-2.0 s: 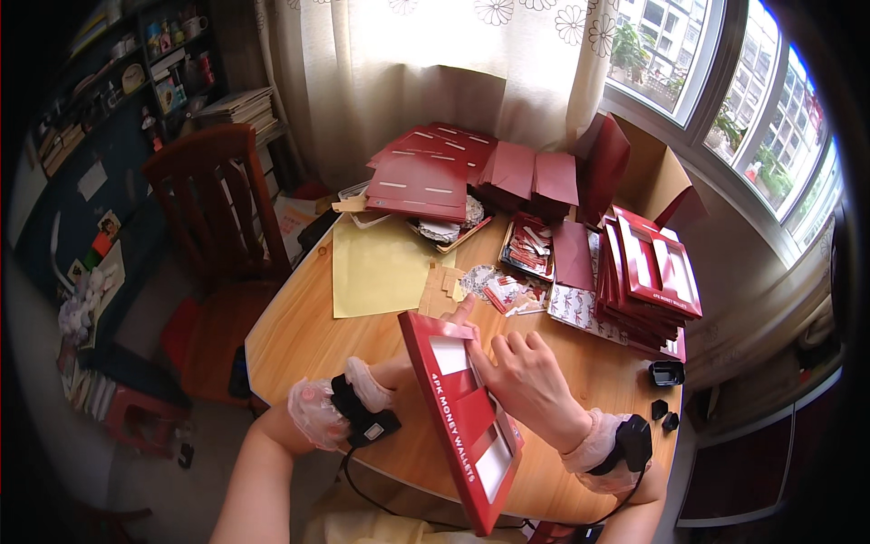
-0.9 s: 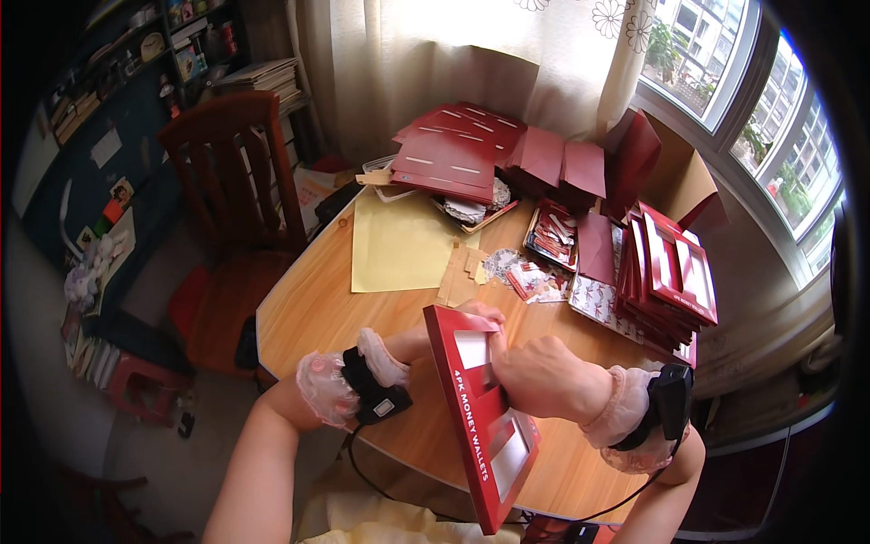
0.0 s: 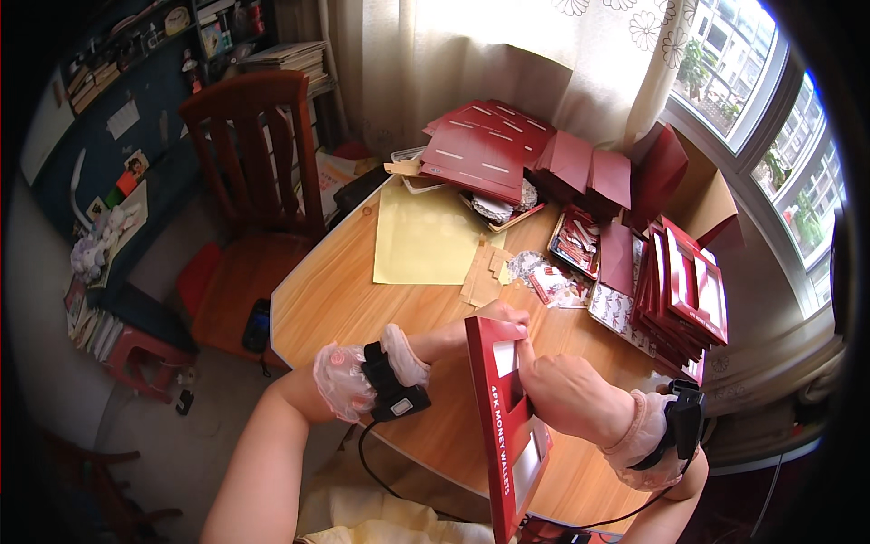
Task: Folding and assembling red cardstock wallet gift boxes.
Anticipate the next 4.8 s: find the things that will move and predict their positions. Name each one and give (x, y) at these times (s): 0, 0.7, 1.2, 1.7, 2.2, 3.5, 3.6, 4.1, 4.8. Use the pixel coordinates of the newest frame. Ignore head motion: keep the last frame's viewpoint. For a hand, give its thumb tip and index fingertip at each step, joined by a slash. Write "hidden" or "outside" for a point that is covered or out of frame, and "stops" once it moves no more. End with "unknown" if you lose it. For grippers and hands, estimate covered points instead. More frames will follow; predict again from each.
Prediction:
red windowed wallet box: (508, 419) (522, 423) (518, 432) (516, 434) (509, 431) (521, 413) (523, 415) (508, 423) (562, 416)
left hand: (523, 336)/(516, 342) (538, 333)/(522, 348) (544, 329)/(523, 358) (545, 327)/(522, 350) (544, 329)/(522, 353) (528, 306)/(514, 335) (528, 306)/(514, 336) (536, 317)/(527, 347) (537, 374)/(541, 363)
right hand: (538, 380)/(535, 347) (546, 386)/(541, 354) (543, 387)/(543, 384) (551, 381)/(551, 374) (548, 375)/(547, 369) (600, 422)/(597, 399) (604, 421)/(598, 401) (579, 432)/(580, 405) (612, 418)/(621, 401)

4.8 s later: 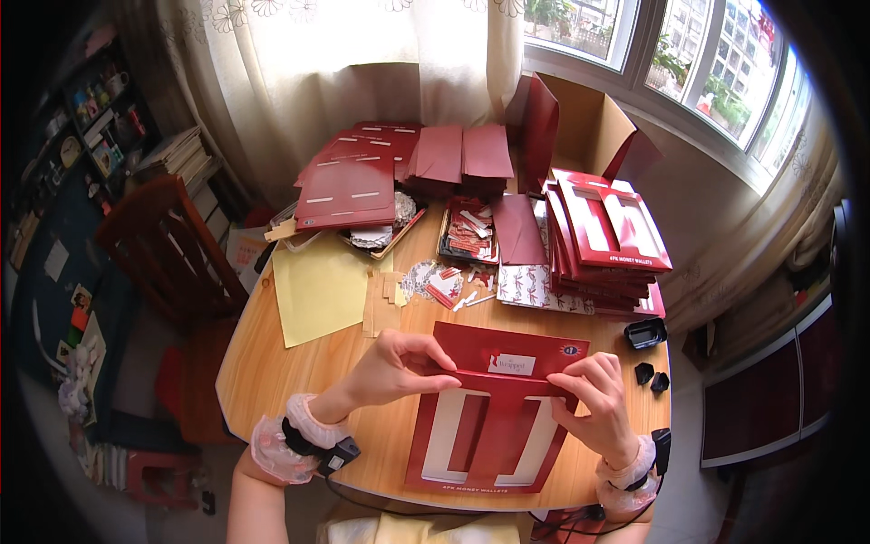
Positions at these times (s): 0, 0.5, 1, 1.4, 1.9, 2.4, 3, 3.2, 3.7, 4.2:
red windowed wallet box: (495, 416) (522, 401) (503, 386) (495, 387) (507, 403) (493, 417) (472, 436) (470, 431) (453, 408) (458, 416)
left hand: (450, 385)/(451, 374) (449, 416)/(450, 404) (450, 394)/(452, 375) (447, 394)/(395, 323) (452, 386)/(426, 316) (456, 354)/(460, 342) (453, 358)/(462, 359) (450, 351)/(459, 356) (438, 364)/(454, 350) (439, 371)/(457, 361)
right hand: (557, 398)/(556, 380) (588, 411)/(581, 404) (570, 387)/(560, 378) (564, 382)/(597, 340) (575, 372)/(577, 353) (544, 366)/(535, 359) (500, 357)/(496, 343) (485, 359)/(486, 352) (499, 346)/(501, 348) (508, 361)/(505, 355)

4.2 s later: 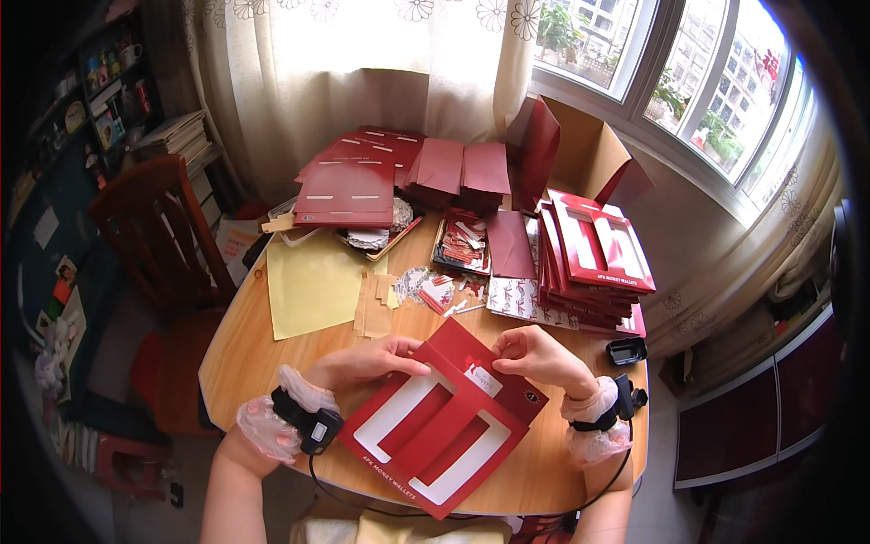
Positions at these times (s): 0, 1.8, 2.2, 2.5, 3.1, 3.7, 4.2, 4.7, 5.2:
red windowed wallet box: (443, 419) (442, 421) (441, 430) (442, 428) (446, 423) (440, 415) (436, 416) (451, 383) (471, 409)
left hand: (429, 373)/(446, 365) (427, 375)/(441, 369) (430, 385)/(442, 376) (430, 383)/(443, 377) (426, 374)/(446, 367) (425, 363)/(443, 356) (421, 367)/(438, 362) (420, 344)/(434, 327) (418, 335)/(424, 324)
right hand: (495, 368)/(492, 363) (499, 366)/(483, 350) (493, 381)/(487, 361) (494, 380)/(481, 361) (502, 356)/(486, 352) (495, 361)/(494, 359) (510, 314)/(507, 293) (530, 322)/(529, 313) (520, 357)/(512, 344)

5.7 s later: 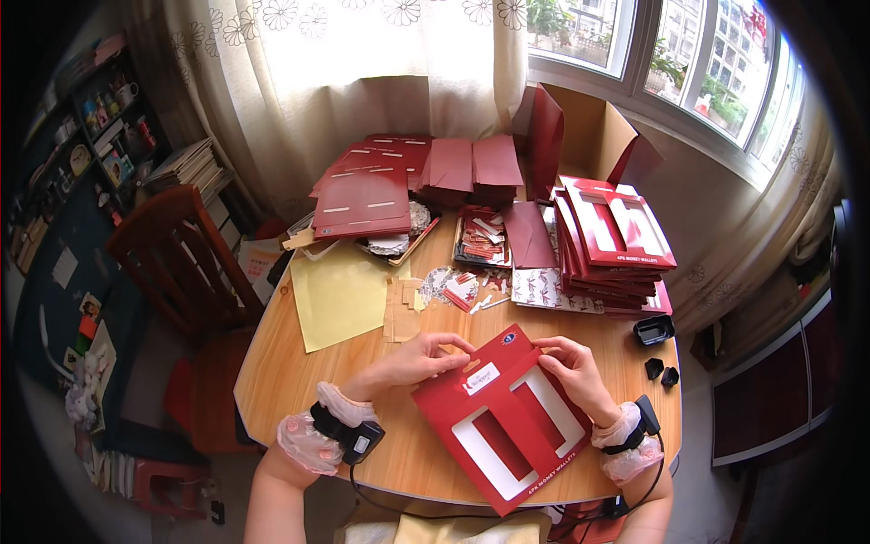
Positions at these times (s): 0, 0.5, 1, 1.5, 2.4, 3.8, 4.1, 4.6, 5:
red windowed wallet box: (504, 418) (502, 371) (481, 401) (493, 387) (394, 234) (346, 212) stops
stack of red windowed wallet boxes: (616, 227) (616, 227) (616, 227) (616, 227) (616, 227) (614, 225) (616, 224) (523, 229) (442, 207)
left hand: (467, 369)/(474, 349) (454, 338)/(453, 304) (447, 344)/(458, 323) (417, 299)/(445, 309) (343, 235)/(352, 231) (335, 232)/(311, 213) (450, 262)/(456, 256) (481, 256)/(476, 245) (407, 244)/(396, 229)
right hand: (542, 354)/(535, 342) (579, 334)/(573, 324) (543, 373)/(549, 341) (551, 352)/(544, 332) (683, 272)/(670, 270) (650, 256)/(646, 257) (653, 262)/(650, 260) (575, 268)/(578, 260) (518, 260)/(519, 242)

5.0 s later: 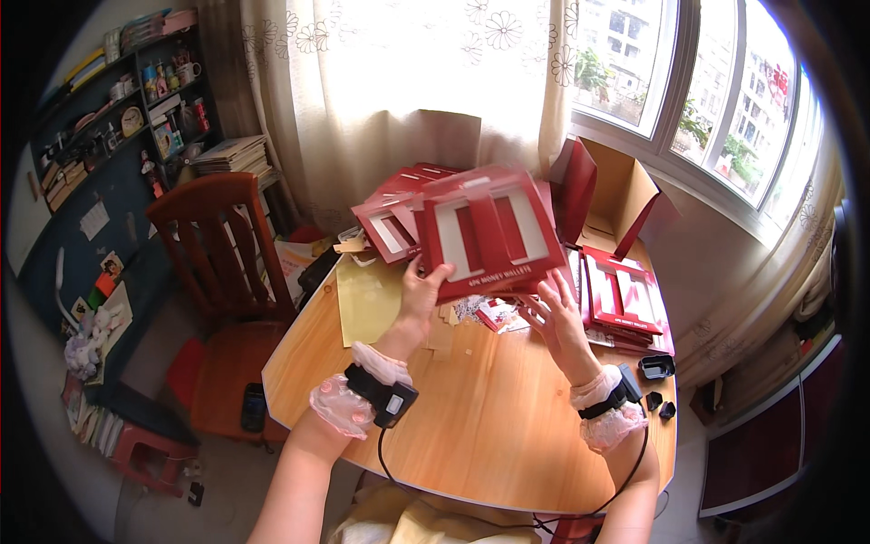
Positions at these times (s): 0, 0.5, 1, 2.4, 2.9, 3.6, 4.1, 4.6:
stack of red windowed wallet boxes: (487, 235) (396, 205) (404, 205) (428, 201) stops
red windowed wallet box: (621, 292) (621, 292) (621, 292) (614, 292) (626, 268) (502, 260) (365, 271) (334, 315)
left hand: (448, 264)/(438, 250) (383, 223)/(358, 220) (405, 217)/(362, 196) (387, 251)/(378, 242) (418, 269)/(422, 264) (464, 314)/(466, 284) (317, 297)/(317, 272) (286, 326)/(287, 305)
right hand: (544, 289)/(545, 275) (545, 352)/(538, 338) (543, 361)/(537, 355) (642, 317)/(657, 311) (666, 305)/(671, 291) (559, 301)/(560, 286) (538, 340)/(539, 315) (529, 358)/(527, 342)

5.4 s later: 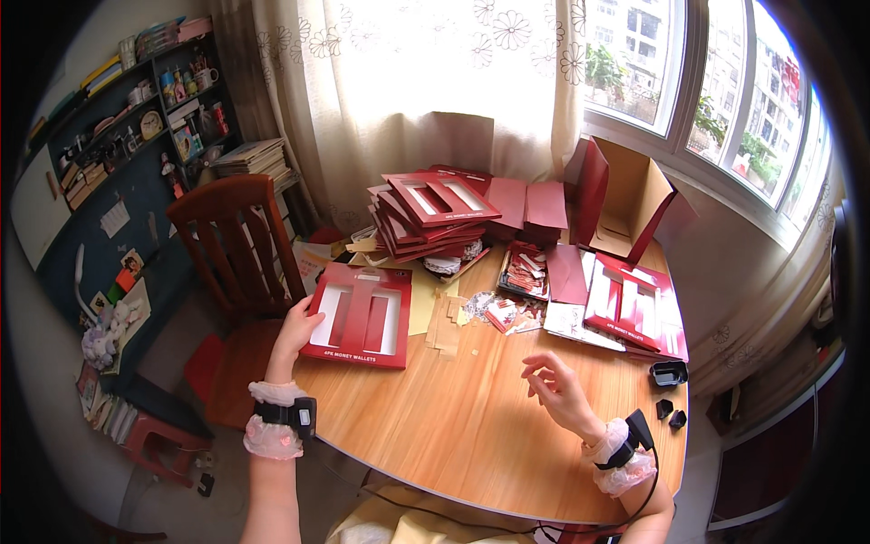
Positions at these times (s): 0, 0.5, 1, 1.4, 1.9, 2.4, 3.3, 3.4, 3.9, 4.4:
red windowed wallet box: (357, 316) (375, 312) stops
red windowed wallet box: (625, 302) (625, 302) (626, 298) (627, 294) (516, 285) (512, 344) (554, 331) (557, 331) (560, 337) (574, 335)
left hand: (325, 315)/(322, 294) (372, 289)/(374, 273) (500, 341)/(506, 336) (489, 344)/(497, 341) (509, 343)/(513, 332) (494, 330)/(506, 335) (510, 383)/(513, 360) (510, 385)/(512, 361) (513, 385)/(517, 360) (512, 399)/(522, 375)
right hand: (531, 378)/(526, 365) (560, 359)/(556, 353) (652, 343)/(658, 331) (636, 349)/(635, 321) (528, 390)/(526, 365) (590, 374)/(592, 357) (591, 383)/(592, 384) (589, 383)/(591, 384) (595, 382)/(603, 377) (610, 368)/(611, 365)

